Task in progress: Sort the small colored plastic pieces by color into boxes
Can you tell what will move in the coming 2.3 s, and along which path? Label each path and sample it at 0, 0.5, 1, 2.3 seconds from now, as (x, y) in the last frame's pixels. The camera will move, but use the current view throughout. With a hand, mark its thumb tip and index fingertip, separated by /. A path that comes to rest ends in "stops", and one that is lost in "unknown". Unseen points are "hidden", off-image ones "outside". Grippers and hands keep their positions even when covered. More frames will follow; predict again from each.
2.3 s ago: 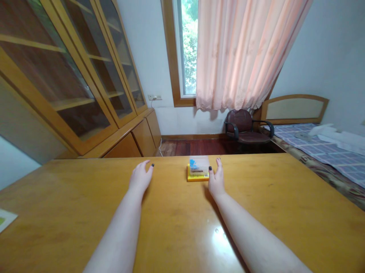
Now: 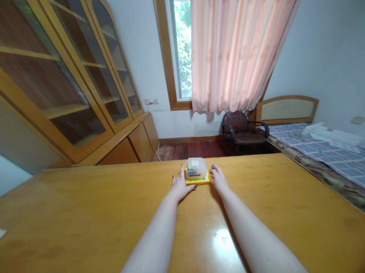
small clear plastic box with white label: (194, 162) (196, 162) hidden (259, 157)
medium clear plastic box: (196, 166) (198, 166) hidden (260, 162)
large clear plastic box with dark pieces: (196, 174) (198, 173) hidden (259, 168)
flat yellow box: (198, 179) (198, 177) hidden (257, 174)
right hand: (213, 168)/(212, 162) (203, 186)/(200, 167) unknown

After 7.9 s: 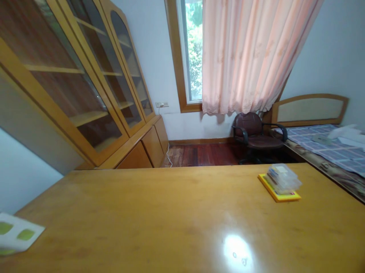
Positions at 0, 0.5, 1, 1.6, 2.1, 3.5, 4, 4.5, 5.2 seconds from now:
small clear plastic box with white label: (281, 171) (281, 171) (281, 171) (226, 183) (216, 194) (214, 198) (213, 194) (213, 194) (215, 192)
bunch of small yellow plastic pieces: hidden hidden hidden hidden hidden (219, 203) (215, 195) (217, 198) (219, 203)

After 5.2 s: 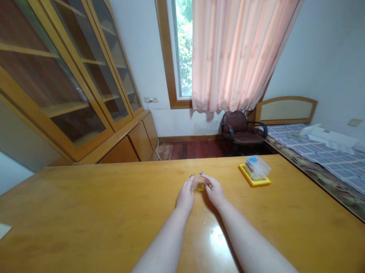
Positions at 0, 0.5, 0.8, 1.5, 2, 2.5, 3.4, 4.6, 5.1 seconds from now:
small clear plastic box with white label: (198, 181) (200, 179) (198, 179) (187, 175) (164, 177) (161, 179) stops
medium clear plastic box: (258, 164) (258, 164) (258, 164) (258, 164) (256, 163) (208, 178) stops
bunch of small blue plastic pieces: (253, 160) (253, 160) (253, 160) (253, 160) (252, 159) (201, 177) hidden hidden (201, 182)
left hand: (190, 189)/(194, 176) (195, 186)/(199, 178) (197, 186)/(196, 175) (185, 181)/(184, 172) (166, 180)/(158, 174) (203, 195)/(203, 179) (205, 185)/(210, 176) (205, 182)/(210, 177) (206, 182)/(205, 172)
right hand: (205, 184)/(200, 176) (204, 181)/(203, 171) (204, 180)/(202, 171) (211, 176)/(213, 169) (254, 167)/(263, 161) (209, 184)/(212, 171) (208, 181)/(208, 172) (208, 180)/(208, 172) (212, 177)/(212, 169)

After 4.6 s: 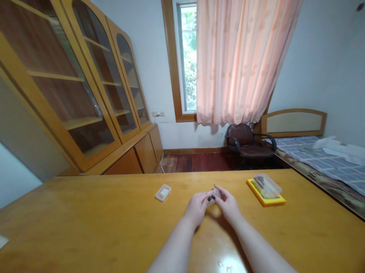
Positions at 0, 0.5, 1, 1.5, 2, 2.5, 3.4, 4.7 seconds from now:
medium clear plastic box: (212, 196) (212, 195) (211, 195) (213, 203) (214, 203) (214, 199) (211, 196) (207, 189)
bunch of small blue plastic pieces: hidden (205, 198) (204, 197) (211, 206) hidden hidden (208, 201) (206, 195)
left hand: (210, 199)/(215, 193) (211, 199)/(210, 186) (211, 199)/(212, 191) (211, 200)/(214, 204) (209, 198)/(209, 205) (209, 196)/(212, 198) (208, 193)/(212, 192) unknown
right hand: (213, 196)/(214, 187) (217, 192)/(218, 183) (218, 192)/(215, 189) (216, 191)/(215, 196) (217, 190)/(216, 197) (217, 191)/(215, 193) (214, 193)/(212, 193) (211, 197)/(212, 187)

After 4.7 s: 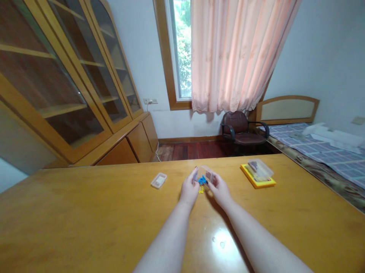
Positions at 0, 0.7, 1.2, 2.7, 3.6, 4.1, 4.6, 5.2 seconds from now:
medium clear plastic box: (202, 175) (203, 175) (206, 172) (182, 168) stops
large clear plastic box with dark pieces: (261, 169) (261, 169) (261, 169) (261, 169) (258, 168) (239, 164) (207, 178) (210, 180)
right hand: (207, 182)/(207, 172) (208, 182)/(207, 174) (209, 180)/(210, 171) (215, 174)/(213, 173) (252, 169)/(271, 166) (236, 171)/(251, 160) (210, 180)/(215, 169) (209, 180)/(212, 175)

